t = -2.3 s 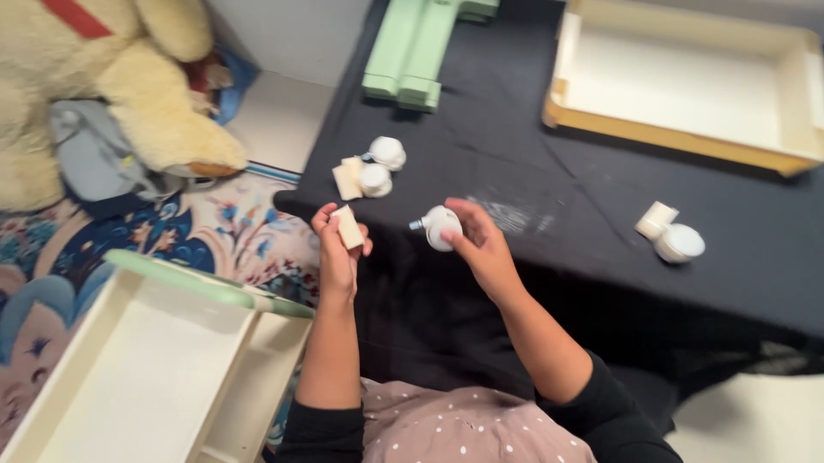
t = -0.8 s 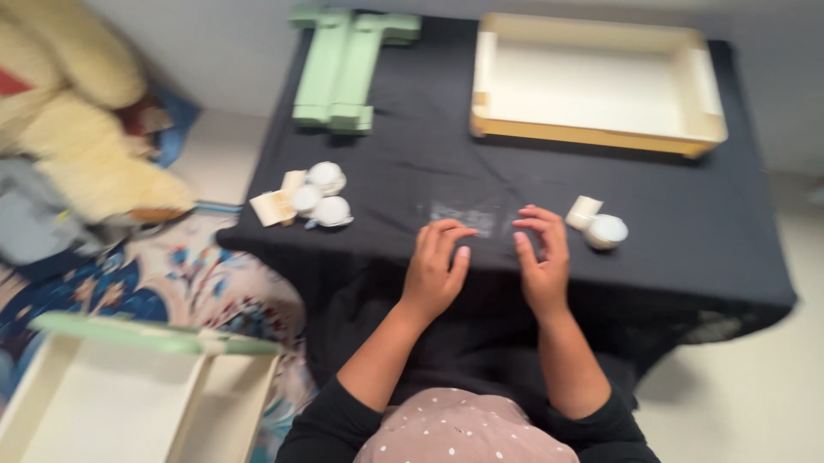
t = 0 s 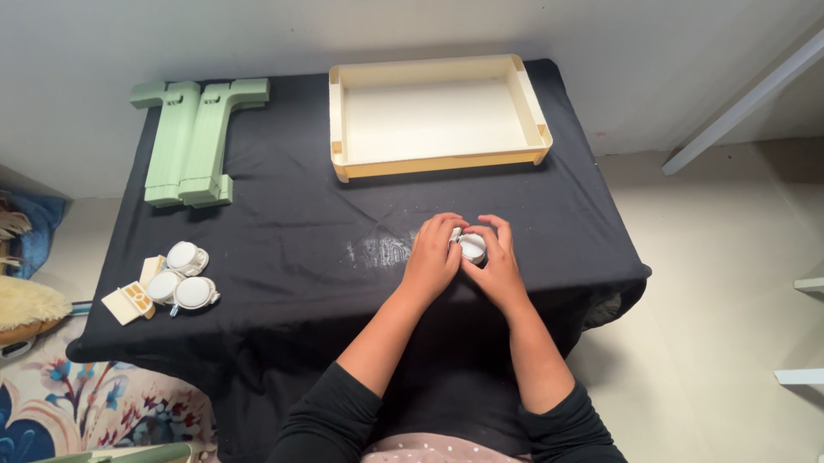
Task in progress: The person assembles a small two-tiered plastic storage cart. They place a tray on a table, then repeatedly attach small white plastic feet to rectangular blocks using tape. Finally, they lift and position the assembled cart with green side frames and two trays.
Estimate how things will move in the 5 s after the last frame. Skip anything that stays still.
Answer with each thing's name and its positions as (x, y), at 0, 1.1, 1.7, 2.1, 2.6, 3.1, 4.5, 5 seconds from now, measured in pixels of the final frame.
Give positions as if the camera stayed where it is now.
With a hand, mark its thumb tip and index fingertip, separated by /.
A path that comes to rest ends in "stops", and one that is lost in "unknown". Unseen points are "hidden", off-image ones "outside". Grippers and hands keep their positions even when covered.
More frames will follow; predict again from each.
white caster wheel: (472, 247) (419, 297) (367, 348) (383, 369) (394, 360) (412, 374) (381, 359) (394, 363)
cream plastic block: (456, 235) (388, 278) (341, 341) (364, 343) (397, 326) (394, 343) (353, 338) (364, 350)
left hand: (456, 245)/(464, 229) (391, 283)/(391, 263) (337, 321)/(364, 307) (366, 321)/(380, 322) (379, 308)/(385, 300) (393, 358)/(392, 331) (370, 342)/(375, 312) (348, 326)/(390, 325)
right hand: (459, 258)/(468, 233) (443, 280)/(412, 269) (362, 373)/(363, 317) (384, 345)/(389, 335) (410, 285)/(389, 297) (397, 287)/(369, 307) (371, 361)/(367, 336) (381, 374)/(387, 342)

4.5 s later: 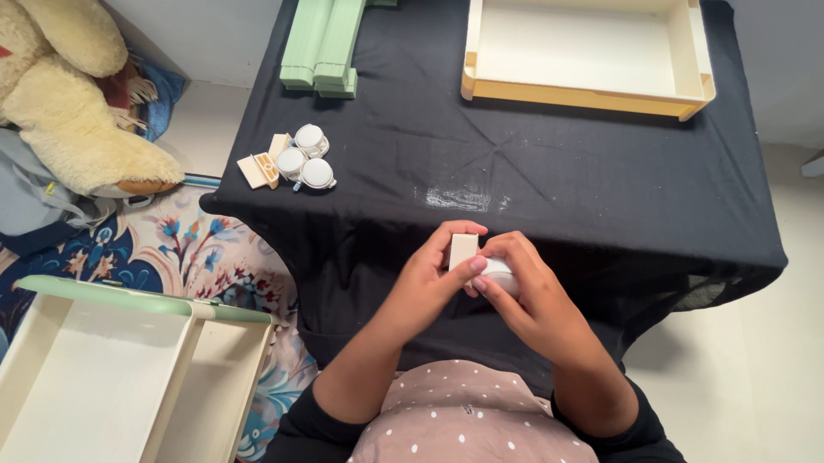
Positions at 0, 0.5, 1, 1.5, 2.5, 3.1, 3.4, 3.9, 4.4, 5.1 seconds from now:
white caster wheel: (497, 275) (503, 285) (507, 298) (511, 287) (492, 301) (504, 303) (501, 292) (504, 304) stops
cream plastic block: (463, 252) (470, 266) (469, 280) (474, 273) (452, 287) (461, 301) (461, 281) (459, 302) (458, 302) (464, 293)
left hand: (480, 260)/(485, 234) (456, 241)/(496, 250) (457, 247)/(492, 265) (456, 253)/(495, 256) (438, 249)/(471, 272) (456, 263)/(475, 287) (447, 252)/(478, 263) (452, 271)/(467, 291) (451, 270)/(465, 291) (452, 262)/(477, 278)
right hand: (478, 278)/(478, 253) (480, 294)/(493, 265) (484, 310)/(496, 278) (488, 302)/(496, 267) (479, 319)/(481, 287) (490, 323)/(490, 294) (487, 311)/(489, 282) (484, 325)/(487, 296) (487, 323)/(485, 295) (493, 310)/(492, 287)

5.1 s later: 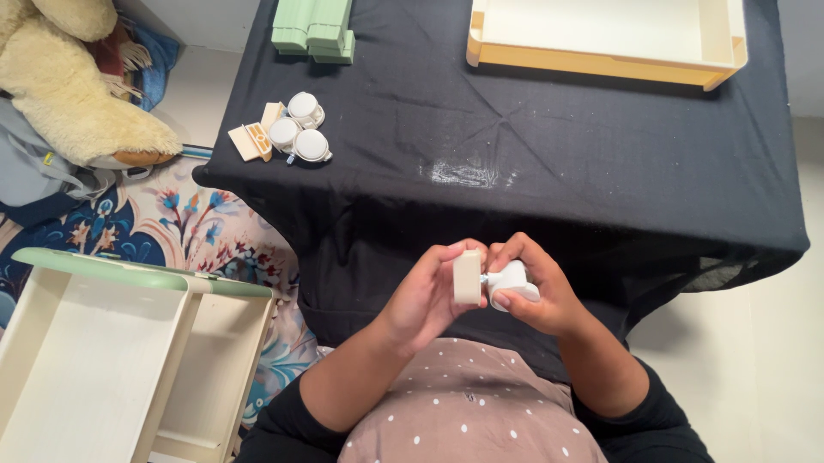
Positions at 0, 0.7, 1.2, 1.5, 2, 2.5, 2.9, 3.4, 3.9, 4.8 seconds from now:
white caster wheel: (512, 284) (511, 286) (502, 268) (506, 268) (517, 287) (523, 300) (518, 292) (517, 290) (514, 289) (512, 282)
cream plastic block: (467, 278) (467, 282) (467, 248) (477, 239) (476, 275) (480, 292) (477, 284) (475, 280) stops
left hand: (455, 245)/(481, 262) (480, 247)/(488, 266) (484, 248)/(489, 243) (489, 244)/(490, 209) (492, 317)/(503, 240) (490, 318)/(495, 277) (487, 307)/(495, 265) (485, 306)/(494, 263) stops
right hand: (497, 296)/(496, 271) (489, 293)/(490, 268) (484, 277)/(489, 254) (485, 263)/(494, 247) (490, 288)/(493, 277) (500, 307)/(496, 281) (498, 299)/(490, 269) stops

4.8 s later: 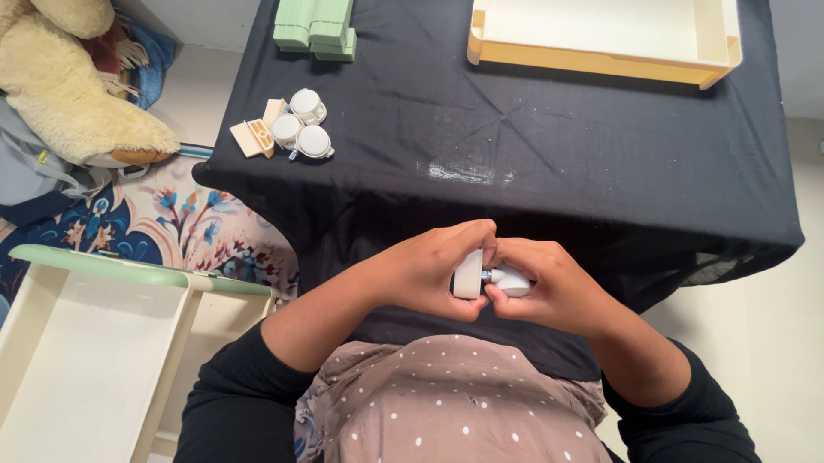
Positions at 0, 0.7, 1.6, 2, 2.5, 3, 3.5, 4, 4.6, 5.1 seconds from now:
white caster wheel: (510, 280) (519, 280) (524, 288) (527, 285) (521, 292) (515, 292) (512, 297) (520, 277) (410, 223) (327, 124)
cream plastic block: (469, 274) (473, 270) (480, 276) (483, 277) (476, 284) (472, 282) (470, 285) (461, 259) (360, 209) (270, 176)
left hand: (479, 303)/(486, 258) (486, 294)/(488, 251) (492, 304)/(496, 263) (500, 299)/(495, 259) (488, 307)/(494, 268) (484, 305)/(488, 266) (482, 306)/(486, 269) (483, 292)/(466, 240) (352, 221)/(339, 187) (256, 177)/(248, 157)
right hand: (492, 294)/(482, 268) (496, 287)/(498, 264) (507, 291)/(494, 267) (505, 291)/(498, 267) (504, 296)/(493, 277) (500, 298)/(488, 275) (493, 302)/(487, 280) (503, 277)/(500, 265) (425, 239)/(426, 188) (344, 126)/(356, 105)

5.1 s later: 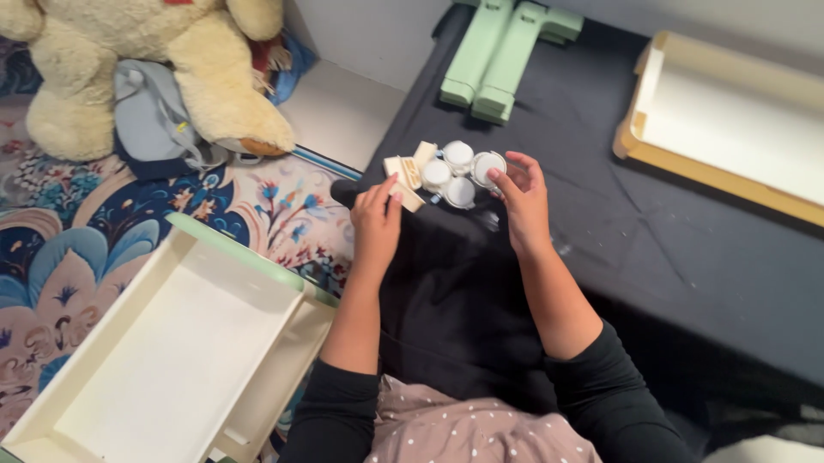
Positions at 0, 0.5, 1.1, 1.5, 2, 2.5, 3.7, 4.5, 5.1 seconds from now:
white caster wheel: (458, 193) (458, 193) (454, 180) (454, 170) stops
cream plastic block: (394, 171) (397, 163) (406, 142) (410, 138) (412, 142) (412, 142) (412, 142) hidden hidden
white caster wheel: (488, 170) (475, 175) (472, 160) (465, 147) stops
cream plastic block: (407, 197) (418, 188) (418, 181) (419, 177) stops
white caster wheel: (458, 157) (458, 157) (460, 137) (463, 126) stops
white caster wheel: (436, 175) (436, 175) (439, 157) stops
cream and yellow plastic tray: (740, 129) (740, 129) (740, 129) (740, 129) (740, 129) (740, 129) (668, 92) (524, 73) (509, 59)
left hand: (397, 195)/(396, 175) (428, 192)/(400, 159) (467, 183)/(423, 135) (457, 166)/(417, 126) (483, 180)/(460, 141) (665, 206)/(674, 160) (577, 139)/(593, 129) (448, 113)/(455, 97) (427, 173)/(421, 131)
right hand: (494, 173)/(506, 156) (483, 196)/(490, 157) (473, 190)/(489, 153) (463, 190)/(474, 155) (540, 213)/(548, 186) (723, 228)/(771, 195) (747, 224)/(775, 188) (584, 152)/(581, 133) (528, 159)/(534, 125)

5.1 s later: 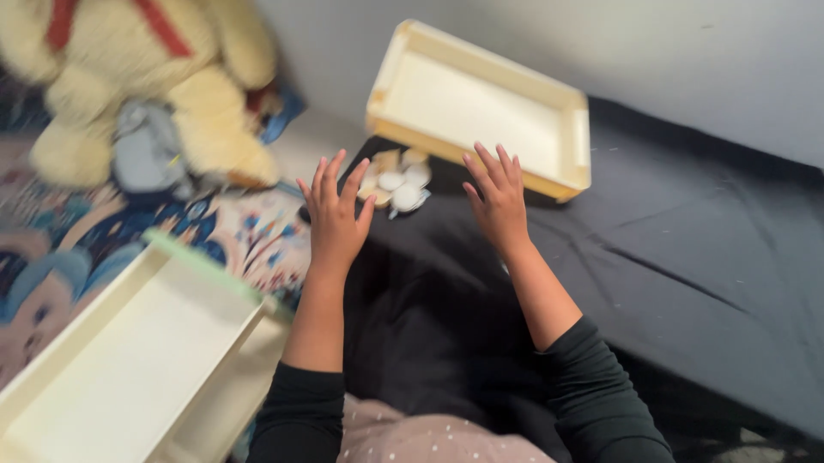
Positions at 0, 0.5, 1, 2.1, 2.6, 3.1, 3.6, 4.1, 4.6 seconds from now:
two-tier cart with green side frames: (129, 360) (129, 360) (168, 380) (100, 282) (302, 232) (563, 177) (781, 236) outside (820, 220)
left hand: (374, 199)/(365, 160) (165, 409)/(136, 392) outside outside outside (288, 326)/(188, 242) (674, 248)/(656, 164) outside (664, 199)/(673, 132)
right hand: (468, 186)/(468, 155) (253, 338)/(215, 304) (253, 356)/(217, 315) (288, 256)/(299, 241) (507, 286)/(535, 261) (770, 263)/(807, 253) outside (701, 353)/outside (631, 319)/(675, 274)

